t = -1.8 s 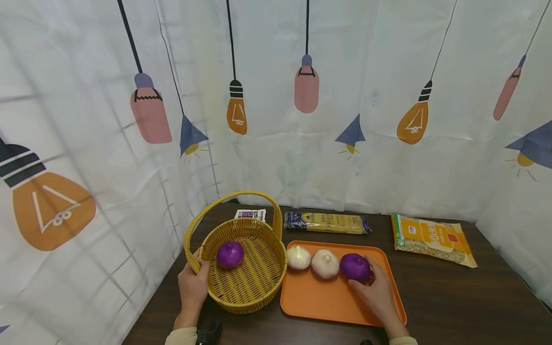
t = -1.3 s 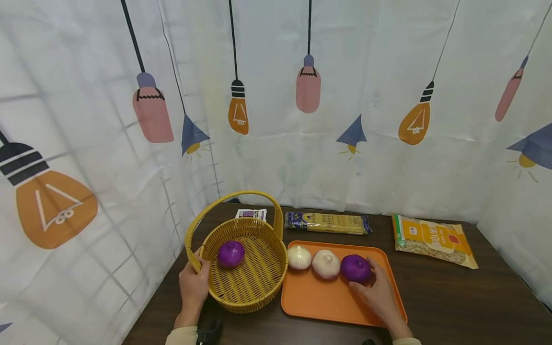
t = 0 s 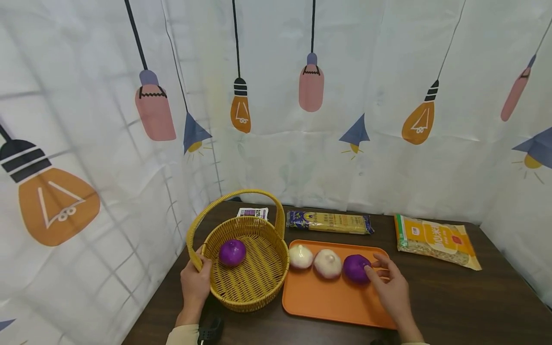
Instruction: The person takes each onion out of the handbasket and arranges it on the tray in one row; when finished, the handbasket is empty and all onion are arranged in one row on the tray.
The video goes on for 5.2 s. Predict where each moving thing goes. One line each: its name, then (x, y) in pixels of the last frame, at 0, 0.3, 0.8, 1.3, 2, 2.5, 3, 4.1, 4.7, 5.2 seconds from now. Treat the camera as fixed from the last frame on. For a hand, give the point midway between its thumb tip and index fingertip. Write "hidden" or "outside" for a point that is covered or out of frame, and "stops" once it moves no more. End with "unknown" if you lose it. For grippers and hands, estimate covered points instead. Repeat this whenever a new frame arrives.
bright purple onion: (232, 253) (232, 253) (232, 253) (232, 253) (232, 253) (232, 253) (233, 254) (229, 256) (226, 265) (226, 270)
right hand: (364, 262) (343, 267) (302, 270) (266, 269) (238, 267) (229, 259) (227, 251) (218, 258) (216, 266) (214, 273)

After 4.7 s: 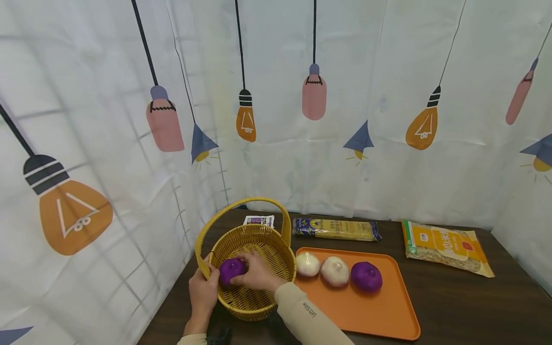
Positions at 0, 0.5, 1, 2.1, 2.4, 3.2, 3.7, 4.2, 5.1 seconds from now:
bright purple onion: (233, 272) (233, 277) (238, 271) (256, 269) (261, 273) (296, 273) (312, 276) (343, 277) (381, 273)
right hand: (223, 273) (221, 280) (225, 273) (241, 269) (246, 273) (284, 272) (301, 274) (334, 274) (377, 269)

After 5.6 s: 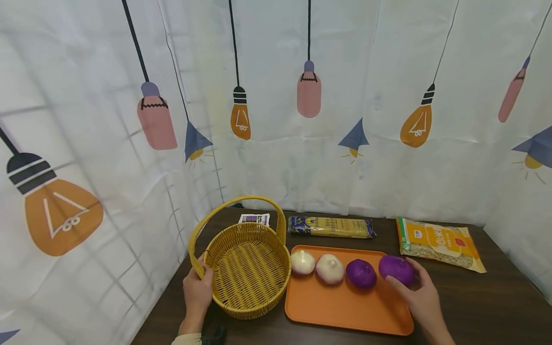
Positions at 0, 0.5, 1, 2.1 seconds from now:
right hand: (394, 268) (392, 276) (387, 278) (400, 272)

